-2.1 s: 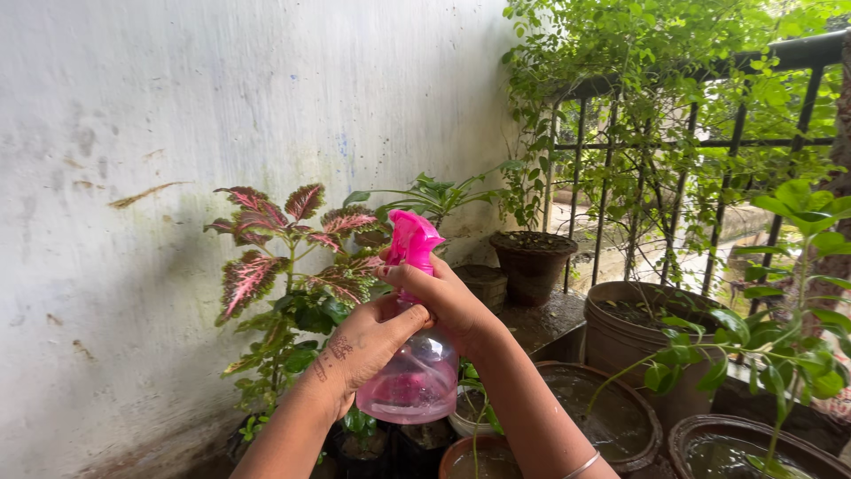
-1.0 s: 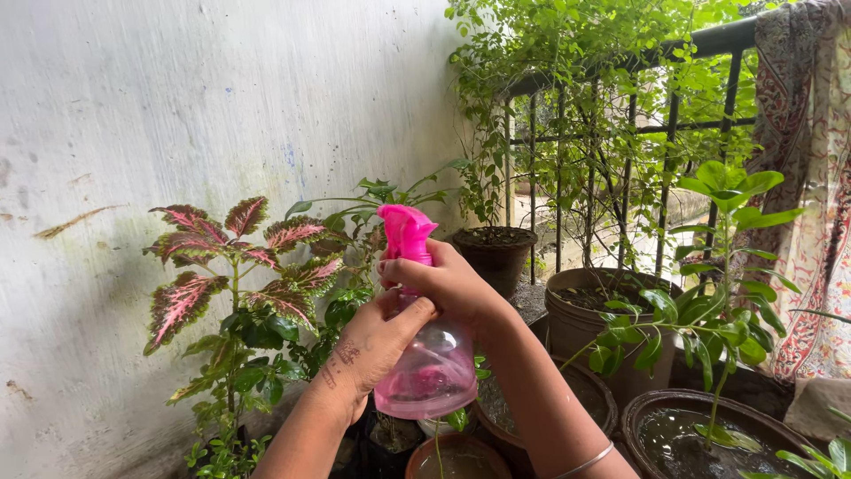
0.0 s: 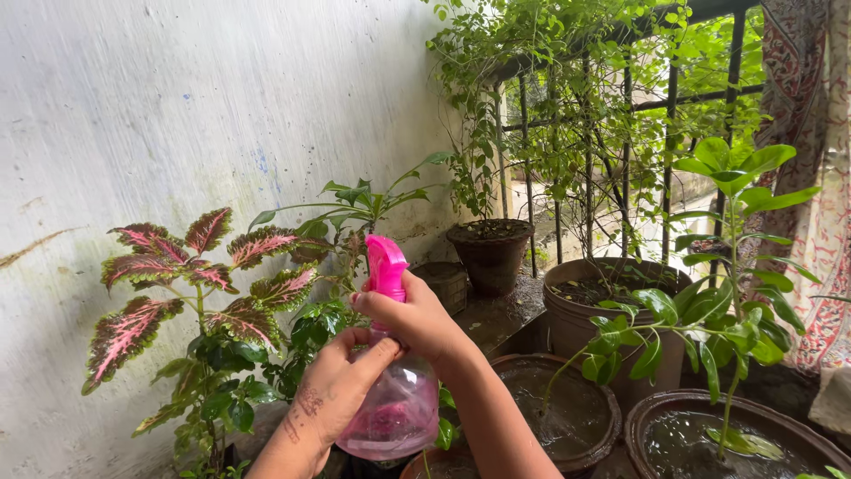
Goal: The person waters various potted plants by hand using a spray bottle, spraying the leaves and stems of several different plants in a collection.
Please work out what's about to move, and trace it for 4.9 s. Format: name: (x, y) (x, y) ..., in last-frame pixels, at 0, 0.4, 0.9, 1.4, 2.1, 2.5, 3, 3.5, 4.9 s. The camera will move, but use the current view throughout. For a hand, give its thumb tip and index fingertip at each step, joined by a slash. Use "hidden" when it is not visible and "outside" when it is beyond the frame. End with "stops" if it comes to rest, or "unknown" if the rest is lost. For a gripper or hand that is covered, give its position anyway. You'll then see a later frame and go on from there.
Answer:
pink spray bottle: (390, 367) (389, 359) (377, 353) (309, 352) (325, 358) (355, 362) (410, 372) (380, 397) (378, 407)
left hand: (391, 343)/(388, 344) (399, 325)/(394, 335) (389, 320)/(401, 333) (317, 319)/(335, 332) (332, 327)/(356, 330) (363, 329)/(381, 323) (422, 348)/(421, 342) (387, 366)/(401, 370) (380, 384)/(383, 393)
right hand: (360, 300)/(363, 291) (364, 290)/(362, 278) (349, 281)/(349, 272) (278, 283)/(286, 274) (286, 297)/(294, 282) (311, 301)/(318, 286) (373, 317)/(367, 300) (348, 344)/(343, 333) (336, 363)/(335, 359)

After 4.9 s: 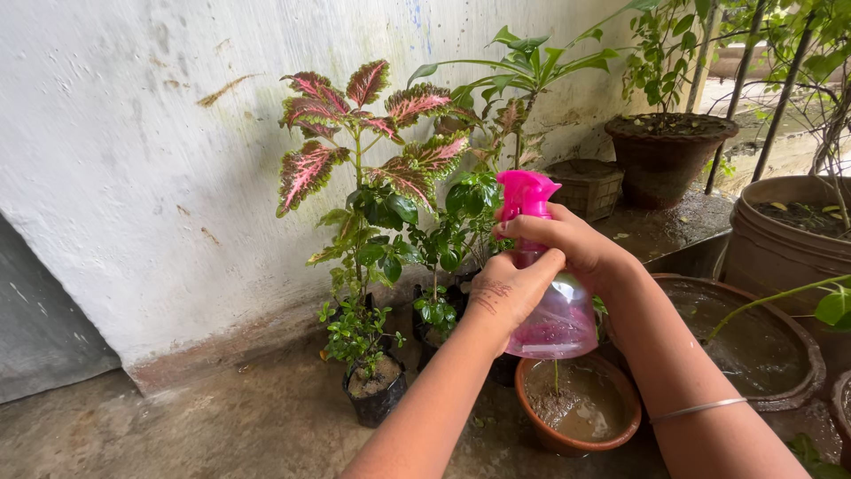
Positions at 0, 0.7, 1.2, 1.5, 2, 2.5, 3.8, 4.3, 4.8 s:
pink spray bottle: (545, 281) (507, 280) (467, 262) (444, 248) (380, 217) (378, 206) (406, 206) (434, 214) (425, 220)
left hand: (560, 257)/(548, 270) (520, 252)/(530, 264) (478, 239)/(484, 254) (454, 225)/(462, 236) (389, 190)/(398, 196) (382, 184)/(384, 193) (382, 162)/(416, 191) (415, 173)/(442, 202) (405, 181)/(430, 209)
right hand: (509, 229)/(502, 226) (478, 230)/(478, 228) (447, 210)/(451, 201) (419, 195)/(423, 196) (353, 160)/(364, 161) (349, 152)/(366, 152) (379, 140)/(388, 151) (408, 140)/(404, 145) (394, 154)/(400, 172)

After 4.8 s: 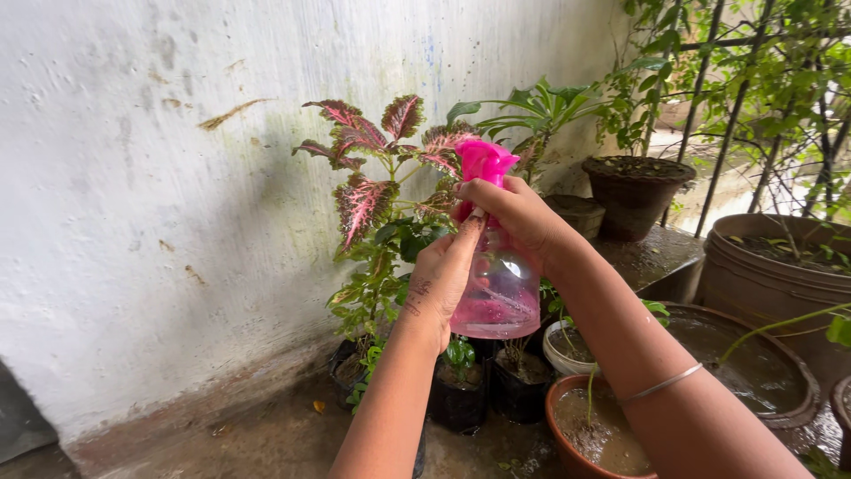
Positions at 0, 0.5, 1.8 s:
pink spray bottle: (492, 255) (510, 263) (560, 276)
left hand: (476, 216)/(490, 244) (489, 224)/(505, 248) (546, 238)/(548, 274)
right hand: (463, 188)/(459, 205) (475, 201)/(470, 211) (524, 222)/(507, 228)

